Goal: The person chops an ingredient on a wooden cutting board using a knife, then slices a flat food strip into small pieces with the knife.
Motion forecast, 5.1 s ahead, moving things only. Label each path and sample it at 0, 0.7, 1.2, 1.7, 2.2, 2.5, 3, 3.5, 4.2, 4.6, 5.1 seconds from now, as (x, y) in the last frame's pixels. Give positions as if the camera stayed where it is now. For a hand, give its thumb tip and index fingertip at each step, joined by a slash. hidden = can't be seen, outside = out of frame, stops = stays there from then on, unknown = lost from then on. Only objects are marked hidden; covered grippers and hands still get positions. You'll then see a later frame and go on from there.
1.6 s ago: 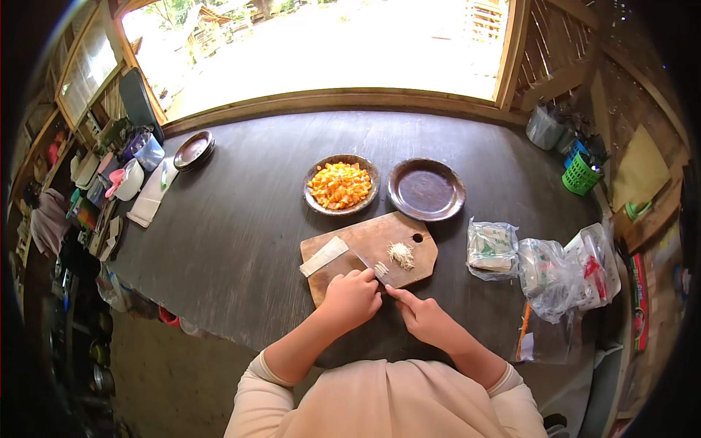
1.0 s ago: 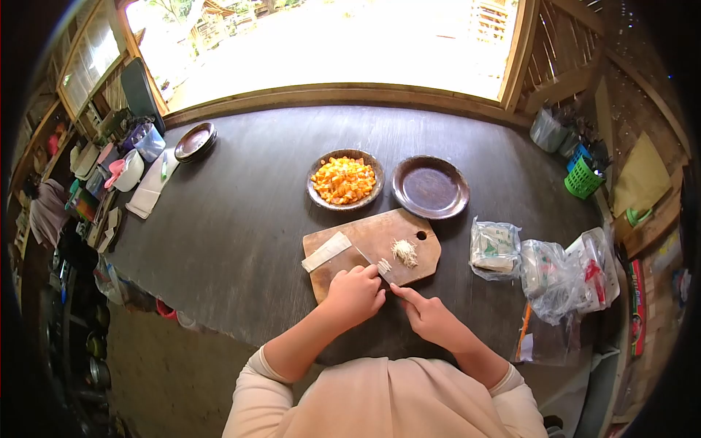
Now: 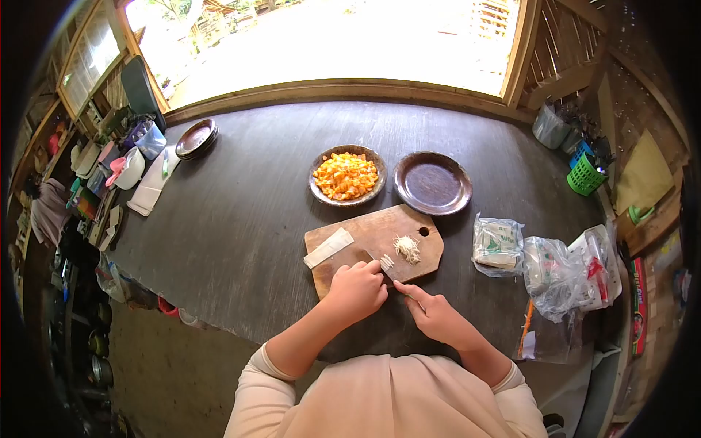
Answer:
green-handled kitchen knife: (391, 278) (393, 276) (392, 277) (394, 279) (394, 275) (392, 276) (392, 276) (391, 288) (425, 262) stops
left hand: (382, 286)/(376, 282) (382, 287)/(376, 281) (383, 289)/(376, 282) (384, 289)/(377, 281) (385, 290)/(377, 280) (385, 291)/(377, 281) (383, 287)/(378, 280) (364, 239)/(357, 242) (384, 267)/(384, 258) (390, 293)/(391, 265) (408, 277)/(401, 242)
right hand: (408, 298)/(398, 279) (409, 293)/(399, 272) (409, 296)/(398, 277) (410, 296)/(397, 280) (408, 294)/(398, 275) (410, 297)/(399, 278) (408, 290)/(397, 273) (409, 300)/(396, 284) (433, 275)/(424, 260) stops

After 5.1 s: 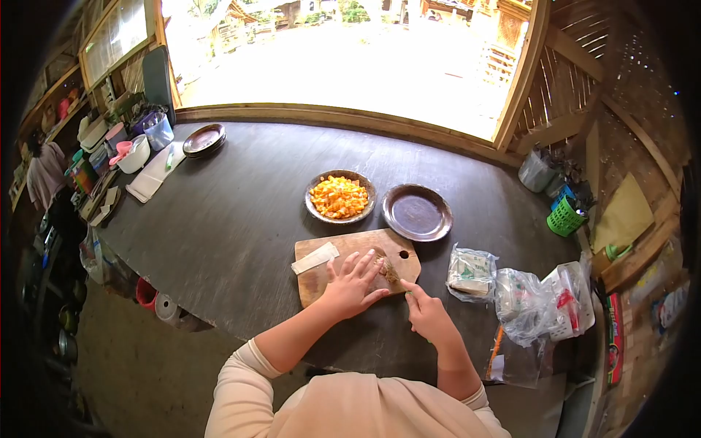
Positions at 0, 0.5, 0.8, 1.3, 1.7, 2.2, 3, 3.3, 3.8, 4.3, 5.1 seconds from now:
green-handled kitchen knife: (399, 278) (391, 280) (371, 295) (371, 289) (369, 291) (382, 285) (378, 287) stops
flat pale food strip: (315, 257) (315, 257) (321, 256) (321, 256) (322, 259) (349, 278) (355, 281) hidden hidden hidden hidden
left hand: (386, 291)/(382, 260) (346, 257)/(343, 234) (321, 260)/(318, 249) (319, 258)/(320, 246) (317, 255)/(320, 249) (344, 271)/(351, 264) (354, 280)/(357, 275) (354, 290)/(364, 278) (356, 293)/(362, 284) (360, 290)/(365, 280) (364, 292)/(365, 282)
right hand: (408, 293)/(404, 279) (398, 302)/(400, 282) (385, 317)/(384, 294) (383, 316)/(381, 295) (384, 313)/(381, 293) (392, 305)/(391, 285) (387, 309)/(382, 291) stops

